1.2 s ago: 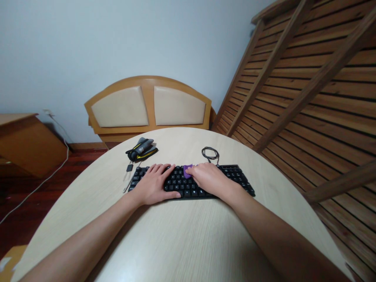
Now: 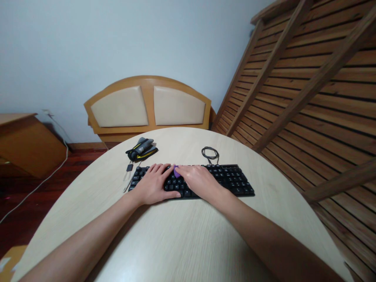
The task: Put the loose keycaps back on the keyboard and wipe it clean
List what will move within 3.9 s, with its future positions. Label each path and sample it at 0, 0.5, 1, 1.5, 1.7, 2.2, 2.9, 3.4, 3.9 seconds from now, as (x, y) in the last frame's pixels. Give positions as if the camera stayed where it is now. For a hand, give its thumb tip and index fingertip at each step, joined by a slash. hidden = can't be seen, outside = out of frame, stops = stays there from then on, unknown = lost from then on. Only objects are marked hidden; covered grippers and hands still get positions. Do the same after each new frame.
purple cleaning cloth: (177, 172) (178, 183) (178, 183) (181, 190) (182, 195) (173, 177) (180, 196) (199, 168) (201, 183)
left hand: (180, 196)/(177, 166) (180, 197)/(177, 165) (178, 192)/(176, 166) (171, 179)/(176, 166) (172, 180)/(175, 167) (167, 172)/(174, 165) (170, 177)/(174, 166) (176, 183)/(176, 165) (176, 182)/(177, 166)
right hand: (182, 174)/(176, 172) (183, 186)/(182, 188) (184, 185)/(181, 188) (188, 191)/(184, 197) (189, 197)/(188, 205) (180, 179)/(175, 181) (188, 195)/(185, 200) (204, 169)/(199, 172) (206, 183)/(203, 187)

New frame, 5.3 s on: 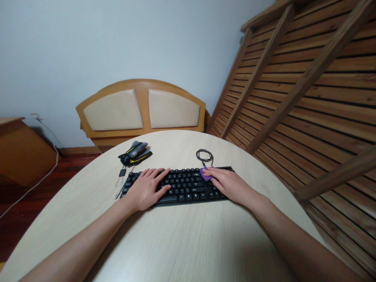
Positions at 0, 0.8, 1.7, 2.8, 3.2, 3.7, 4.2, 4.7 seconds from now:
purple cleaning cloth: (206, 174) (212, 169) (213, 185) (220, 192) (214, 168) (211, 175) (207, 176) (220, 182)
right hand: (212, 178)/(202, 174) (219, 172)/(211, 169) (222, 188)/(213, 189) (229, 194)/(218, 198) (221, 172)/(212, 169) (215, 177)/(209, 176) (214, 182)/(202, 179) (222, 183)/(215, 182)

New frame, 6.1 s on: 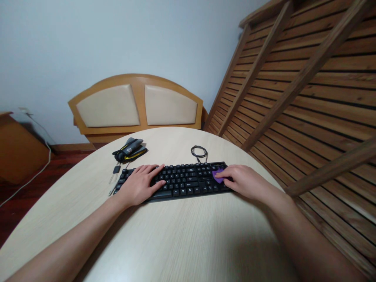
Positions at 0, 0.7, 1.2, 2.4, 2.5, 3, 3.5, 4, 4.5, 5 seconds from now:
purple cleaning cloth: (218, 175) (220, 167) (220, 168) (224, 168) (217, 164) (222, 180) (224, 182) (227, 163) (228, 170) (235, 185)
right hand: (225, 180)/(214, 179) (224, 169)/(218, 167) (219, 172)/(217, 172) (224, 172)/(217, 172) (220, 168)/(212, 167) (224, 183)/(218, 183) (227, 187)/(223, 187) (226, 166)/(220, 165) (227, 172)/(222, 170) (241, 189)/(236, 189)

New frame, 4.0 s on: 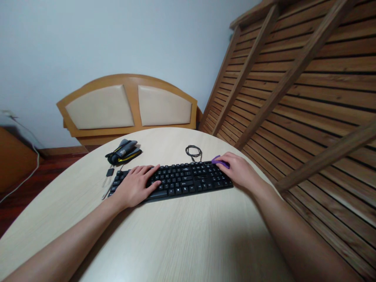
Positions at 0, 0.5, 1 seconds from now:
purple cleaning cloth: (220, 161) (221, 168) (228, 182)
right hand: (219, 165)/(214, 164) (220, 170)/(216, 168) (233, 186)/(229, 186)

